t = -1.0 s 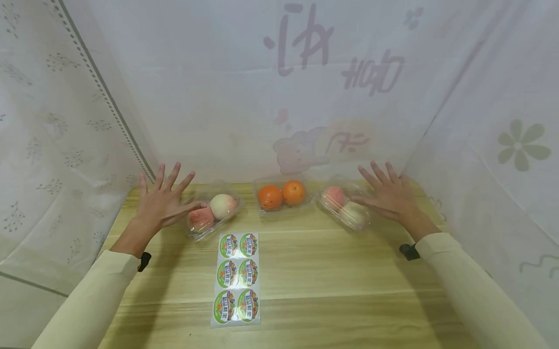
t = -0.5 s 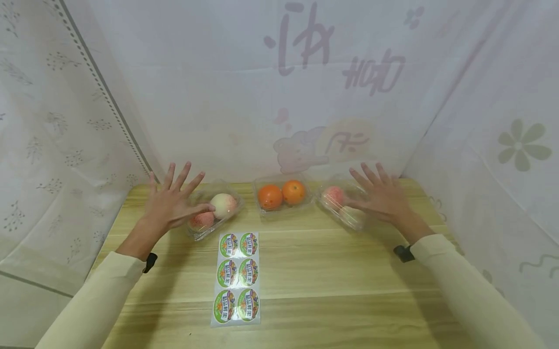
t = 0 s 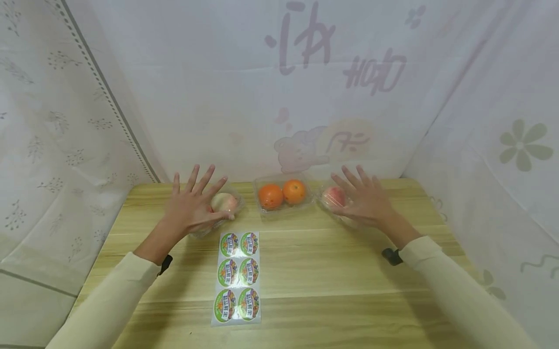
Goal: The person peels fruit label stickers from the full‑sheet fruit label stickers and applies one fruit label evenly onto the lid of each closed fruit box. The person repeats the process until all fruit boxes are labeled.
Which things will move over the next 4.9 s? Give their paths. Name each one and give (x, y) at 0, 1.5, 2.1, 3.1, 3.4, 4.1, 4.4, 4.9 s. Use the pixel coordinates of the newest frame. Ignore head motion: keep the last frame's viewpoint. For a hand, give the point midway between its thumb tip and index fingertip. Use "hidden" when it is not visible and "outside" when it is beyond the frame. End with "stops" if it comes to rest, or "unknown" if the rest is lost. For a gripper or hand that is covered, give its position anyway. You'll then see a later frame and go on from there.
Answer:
left hand: (237, 195) (275, 212) (270, 207) stops
right hand: (342, 192) (309, 208) (312, 202) (313, 198) (313, 197) (312, 197) (313, 198) (314, 203)

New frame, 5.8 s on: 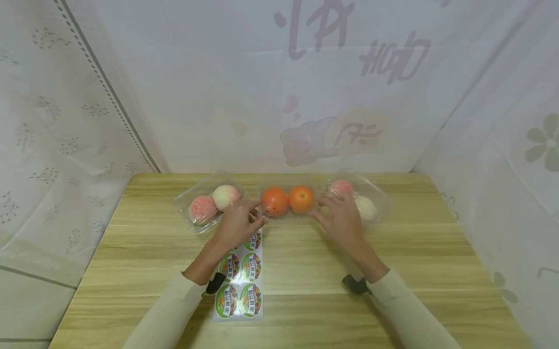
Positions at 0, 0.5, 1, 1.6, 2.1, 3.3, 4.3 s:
clear plastic box of two oranges: (288, 201) (289, 205) (290, 211) (292, 218) (294, 224) stops
left hand: (274, 212) (274, 217) (274, 222) (275, 230) (277, 236) (272, 243) (234, 244)
right hand: (323, 209) (325, 216) (327, 222) (329, 231) (331, 237) (334, 242) (335, 242)

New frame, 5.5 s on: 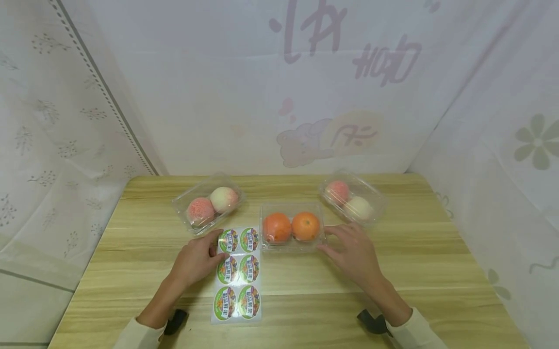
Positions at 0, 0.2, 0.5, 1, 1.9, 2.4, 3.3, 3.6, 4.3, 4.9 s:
white sheet of fruit label stickers: (238, 269) (238, 274) (235, 279) (234, 284) (226, 279) (248, 276) (272, 267) (278, 262) (281, 250) (282, 249)
round green fruit label sticker: (228, 240) (227, 244) (227, 247) (228, 250) (223, 239) (245, 235) (273, 226) (278, 220) stops
left hand: (233, 244) (233, 246) (233, 250) (234, 254) (228, 242) (250, 236) (277, 227) (283, 221) (286, 216) (287, 217)
right hand: (331, 242) (331, 242) (331, 242) (332, 241) (332, 239) (332, 238) (308, 214) (297, 209) stops

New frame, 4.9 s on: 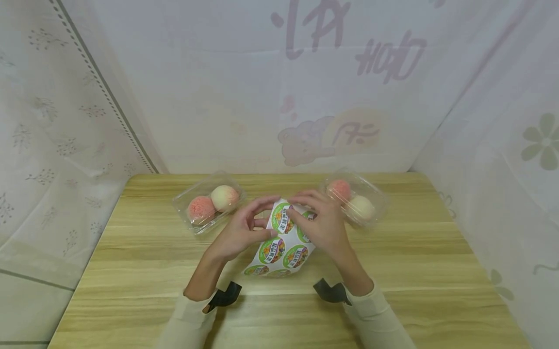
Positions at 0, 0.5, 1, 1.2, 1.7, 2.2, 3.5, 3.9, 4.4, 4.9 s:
right hand: (297, 207) (299, 210) (298, 210) (299, 210) (300, 212) (300, 212) (303, 213) stops

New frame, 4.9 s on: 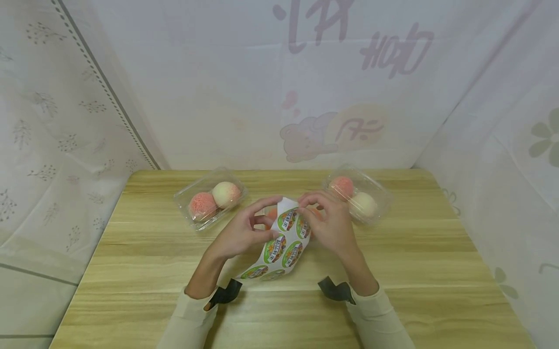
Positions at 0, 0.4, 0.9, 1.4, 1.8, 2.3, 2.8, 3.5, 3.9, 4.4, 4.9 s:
white sheet of fruit label stickers: (283, 249) (281, 248) (281, 248) (279, 247) (278, 246) (278, 240) (274, 237) (214, 239) (180, 237) (162, 243) (162, 243)
round green fruit label sticker: (288, 219) (287, 219) (288, 218) (289, 217) (290, 217) (302, 209) (303, 208) (302, 205) stops
left hand: (290, 218) (289, 217) (288, 216) (287, 216) (286, 215) (279, 211) (270, 209) (200, 213) (159, 218) (139, 225) (139, 230)
right hand: (309, 210) (310, 210) (311, 209) (312, 210) (313, 210) (327, 203) stops

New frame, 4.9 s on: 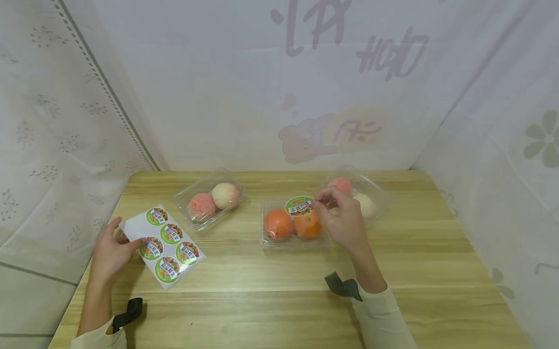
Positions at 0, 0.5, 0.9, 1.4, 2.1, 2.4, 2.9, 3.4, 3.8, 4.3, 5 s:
round green fruit label sticker: (300, 206) (300, 206) (300, 206) (297, 207) (293, 213) (292, 214) (291, 212) (286, 200) (286, 200) (293, 202) (293, 207)
left hand: (138, 230) (145, 220) (183, 199) (258, 203) (298, 207) (300, 210) (296, 211) (289, 204) (293, 206) stops
right hand: (325, 204) (325, 203) (325, 203) (323, 204) (315, 207) (313, 208) (311, 207) (306, 208) (309, 208) (317, 205) (312, 208)

